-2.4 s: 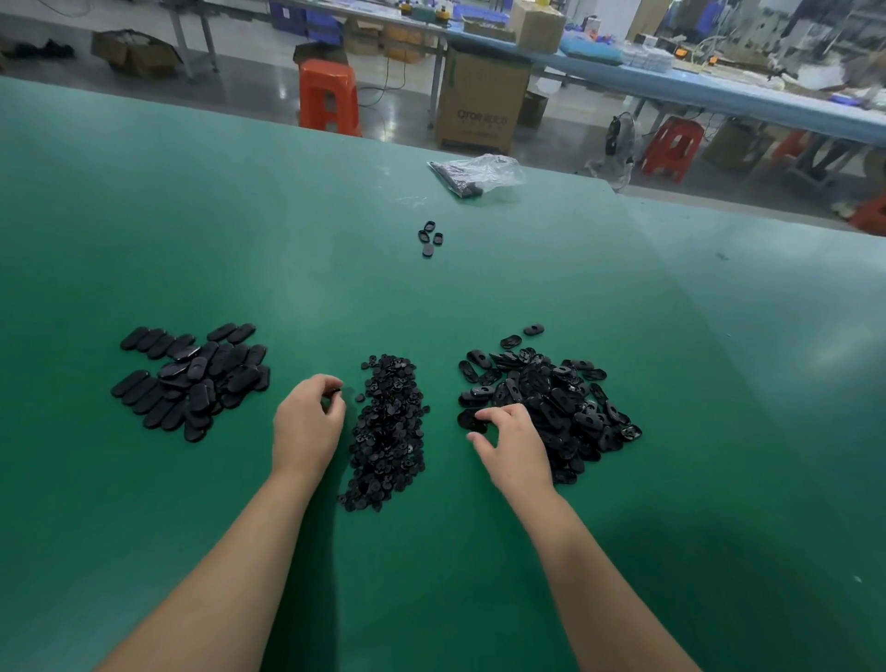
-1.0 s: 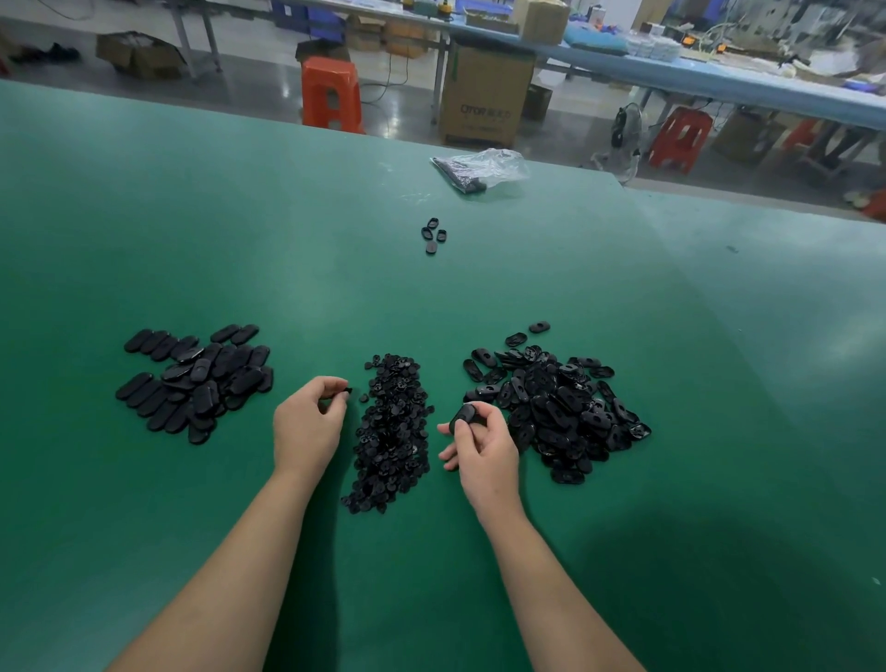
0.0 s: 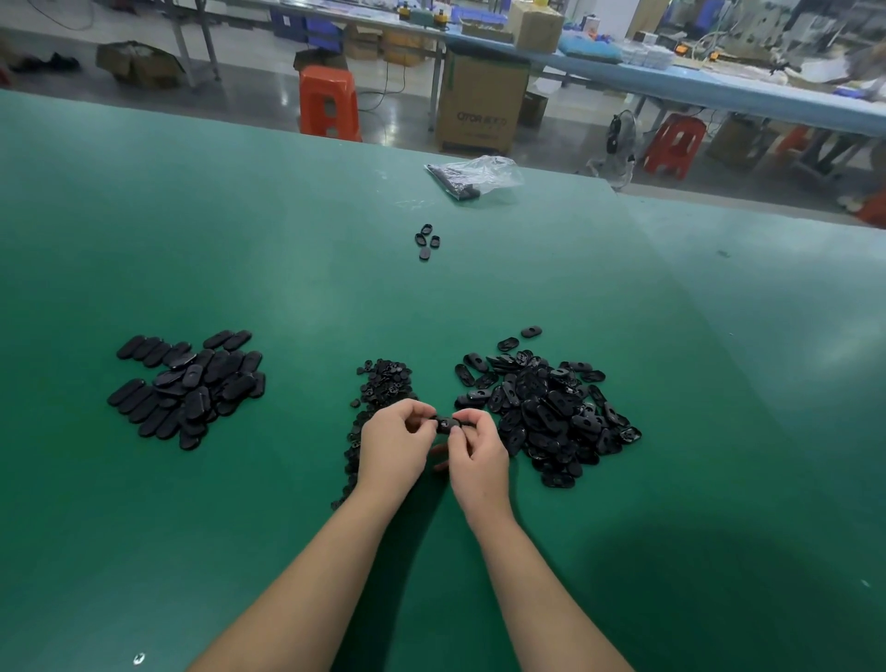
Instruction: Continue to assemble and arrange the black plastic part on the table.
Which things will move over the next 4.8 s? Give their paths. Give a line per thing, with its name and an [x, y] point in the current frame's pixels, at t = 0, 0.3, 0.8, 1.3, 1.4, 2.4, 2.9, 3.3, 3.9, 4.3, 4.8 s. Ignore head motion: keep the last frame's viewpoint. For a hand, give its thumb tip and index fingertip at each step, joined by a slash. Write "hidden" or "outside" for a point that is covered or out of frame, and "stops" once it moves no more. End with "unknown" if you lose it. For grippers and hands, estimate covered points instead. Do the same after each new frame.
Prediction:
black oval plastic shell: [448, 425] [454, 423] [449, 419] [458, 415] [458, 416] [459, 421] [459, 423] [465, 422] [326, 379] [258, 385] [263, 395]
left hand: [430, 422]/[438, 419] [437, 425]/[445, 425] [447, 421]/[439, 407] [448, 414]/[449, 417] [445, 412]/[449, 414] [445, 422]/[448, 425] [446, 424]/[447, 428] [445, 422]/[457, 419] [327, 388]/[319, 381] [245, 386]/[236, 371] [349, 398]/[348, 399]

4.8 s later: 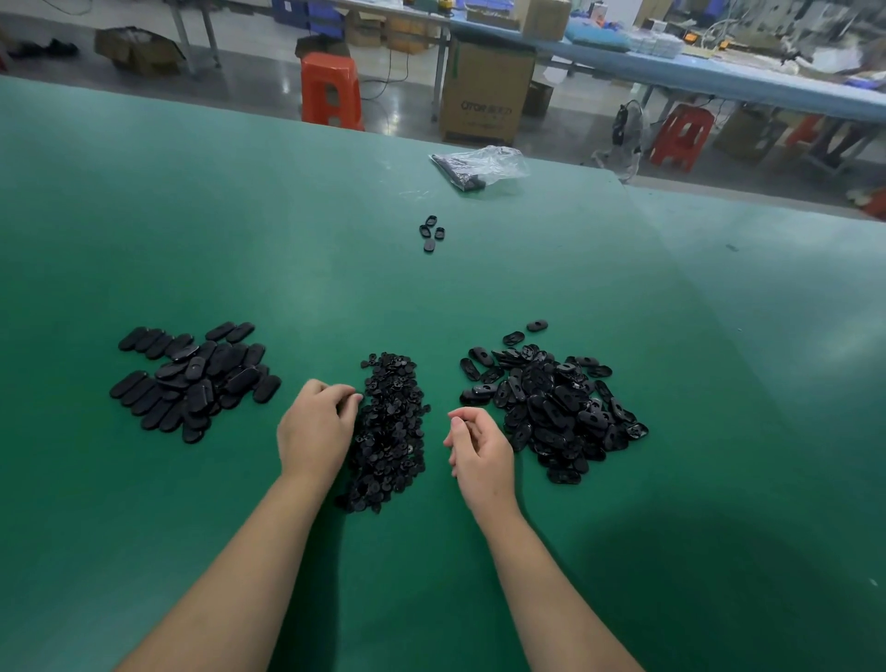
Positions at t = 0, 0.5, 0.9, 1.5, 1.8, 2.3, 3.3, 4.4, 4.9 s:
black oval plastic shell: hidden [476, 419] [470, 420] [461, 421] [461, 415] [454, 420] stops
small black plastic button: [359, 396] [359, 395] [361, 394] [353, 390] [349, 389] [342, 386] [441, 409] hidden hidden
left hand: [354, 392]/[352, 393] [351, 395]/[352, 395] [355, 395]/[356, 395] [338, 389]/[341, 403] [337, 390]/[338, 398] [335, 391]/[336, 379] [435, 407]/[441, 406] [437, 416]/[440, 407] [448, 417]/[440, 398]
right hand: [455, 421]/[445, 422] [445, 432]/[433, 432] [460, 421]/[450, 411] [471, 422]/[468, 424] [471, 417]/[464, 404] [458, 429]/[454, 415] stops

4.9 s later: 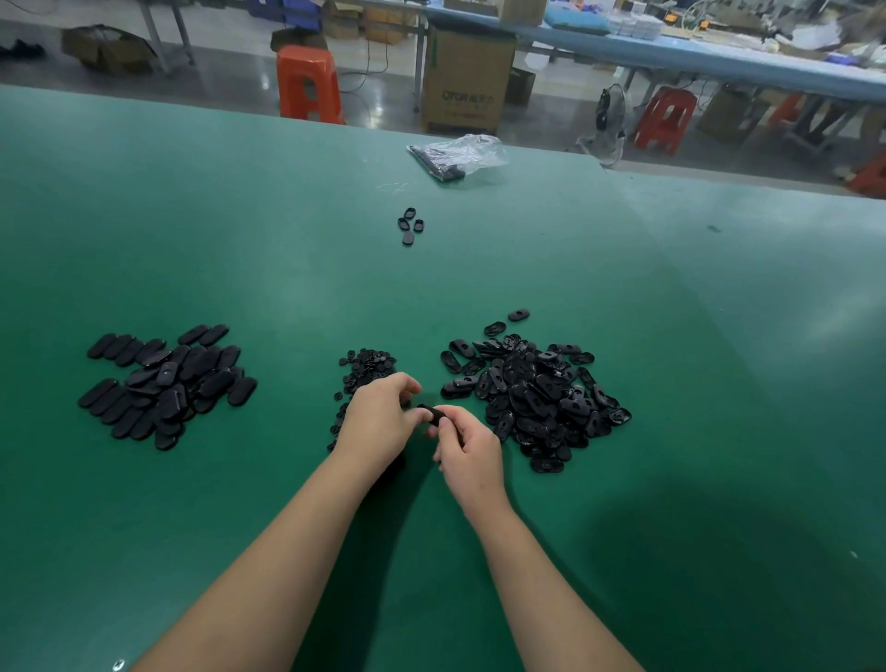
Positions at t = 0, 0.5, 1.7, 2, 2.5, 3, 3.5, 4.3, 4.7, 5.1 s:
black oval plastic shell: [432, 414] [440, 411] [430, 405] [277, 372] [249, 395] stops
black oval plastic shell: [455, 391] [455, 391] [455, 391] [455, 391] [455, 391] [455, 391] [455, 391] [444, 408] stops
left hand: [428, 411]/[419, 392] [430, 416]/[436, 414] [422, 410]/[424, 394] [280, 379]/[269, 370] [321, 393]/[327, 386] [327, 395]/[328, 402] stops
right hand: [446, 422]/[430, 415] [445, 417]/[435, 421] [449, 410]/[438, 408] [445, 413]/[434, 414] [442, 414]/[432, 419] [437, 424]/[426, 425] [437, 408]/[441, 384] [448, 409]/[459, 410] stops

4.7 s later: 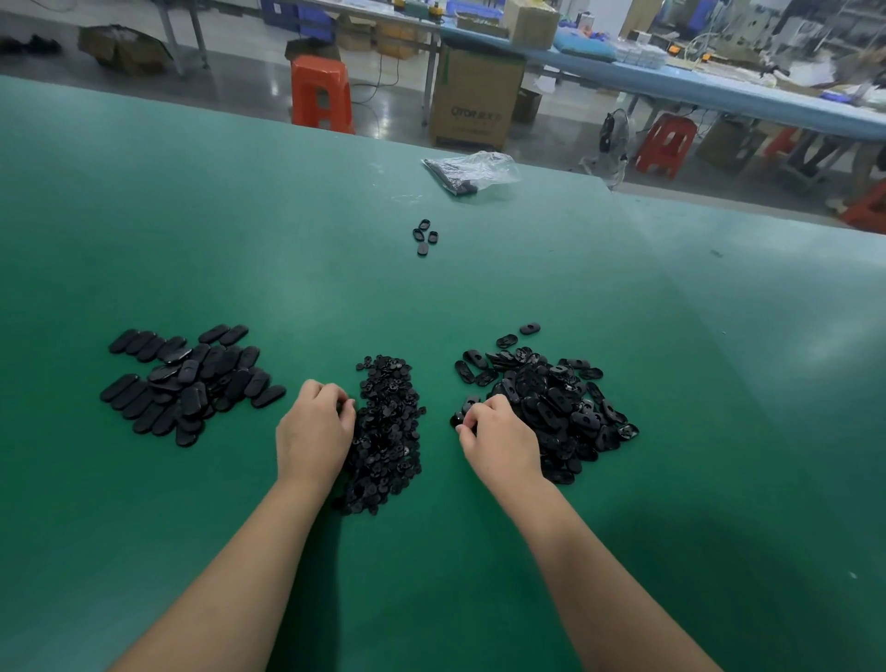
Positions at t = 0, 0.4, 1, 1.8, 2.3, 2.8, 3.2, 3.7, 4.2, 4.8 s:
black oval plastic shell: [458, 418] [458, 423] [466, 417] [446, 423] [438, 423] [442, 433] [440, 424] [447, 421] stops
small black plastic button: hidden hidden hidden [349, 394] [345, 395] [344, 395] [345, 395] [439, 411] hidden hidden
left hand: [345, 400]/[340, 408] [345, 400]/[340, 409] [345, 401]/[340, 410] [342, 393]/[341, 401] [339, 397]/[344, 385] [340, 397]/[349, 393] [340, 397]/[349, 394] [432, 411]/[439, 411] [439, 419]/[440, 421] [438, 415]/[442, 414]
right hand: [463, 419]/[471, 424] [463, 421]/[472, 426] [466, 418]/[476, 407] [452, 431]/[449, 410] [435, 428]/[435, 431] [444, 429]/[446, 424] [452, 423]/[446, 415] stops

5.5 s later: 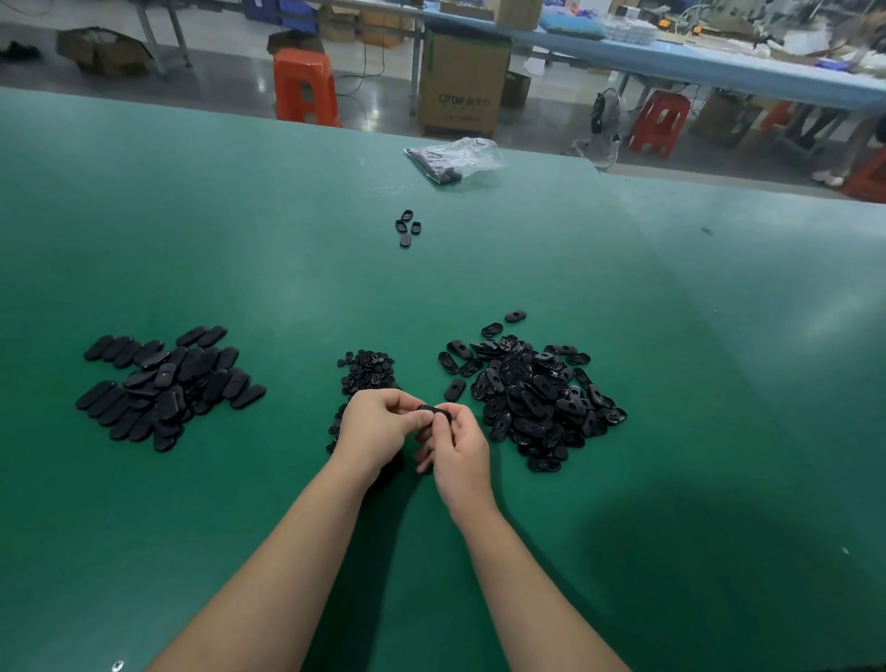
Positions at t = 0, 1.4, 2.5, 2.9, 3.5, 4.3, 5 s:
black oval plastic shell: [432, 412] [440, 414] [248, 360] stops
left hand: [430, 418]/[425, 414] [423, 415]/[431, 410] [248, 366]/[243, 353] [322, 384]/[329, 359] [322, 387]/[343, 350] [316, 403]/[317, 384] [317, 402]/[317, 400]
right hand: [438, 416]/[430, 416] [439, 415]/[432, 418] [429, 414]/[421, 416] [427, 415]/[419, 419] [424, 417]/[415, 421] [418, 422]/[408, 428] [450, 415]/[456, 409]

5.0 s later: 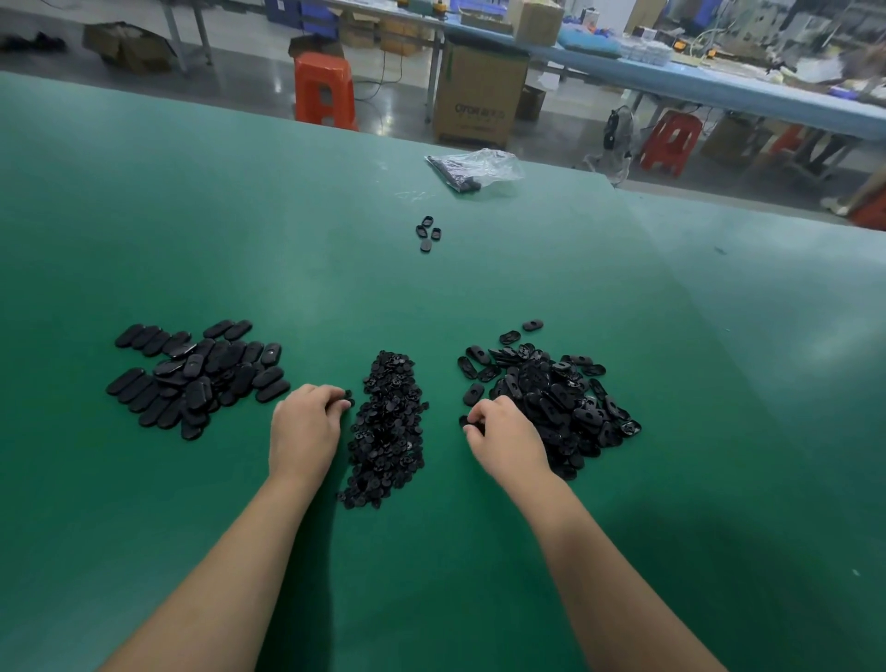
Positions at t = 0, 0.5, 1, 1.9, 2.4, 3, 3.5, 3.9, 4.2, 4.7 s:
black oval plastic shell: [469, 423] [464, 422] [453, 416] [455, 412] [453, 415] [462, 410] [462, 406] [459, 411] stops
small black plastic button: [346, 395] [345, 395] [344, 392] [338, 378] [439, 410] hidden hidden hidden hidden hidden
left hand: [339, 398]/[339, 397] [335, 396]/[339, 396] [338, 396]/[342, 389] [333, 380]/[341, 376] [435, 411]/[437, 411] [450, 410]/[446, 410] [457, 410]/[453, 412] [447, 415]/[449, 418] [447, 416]/[446, 420] [448, 416]/[454, 417]
right hand: [469, 418]/[474, 412] [474, 416]/[468, 420] [450, 423]/[454, 411] [444, 417]/[445, 417] [460, 419]/[460, 415] [463, 414]/[457, 414] [461, 414]/[452, 407] [458, 418]/[450, 411] stops

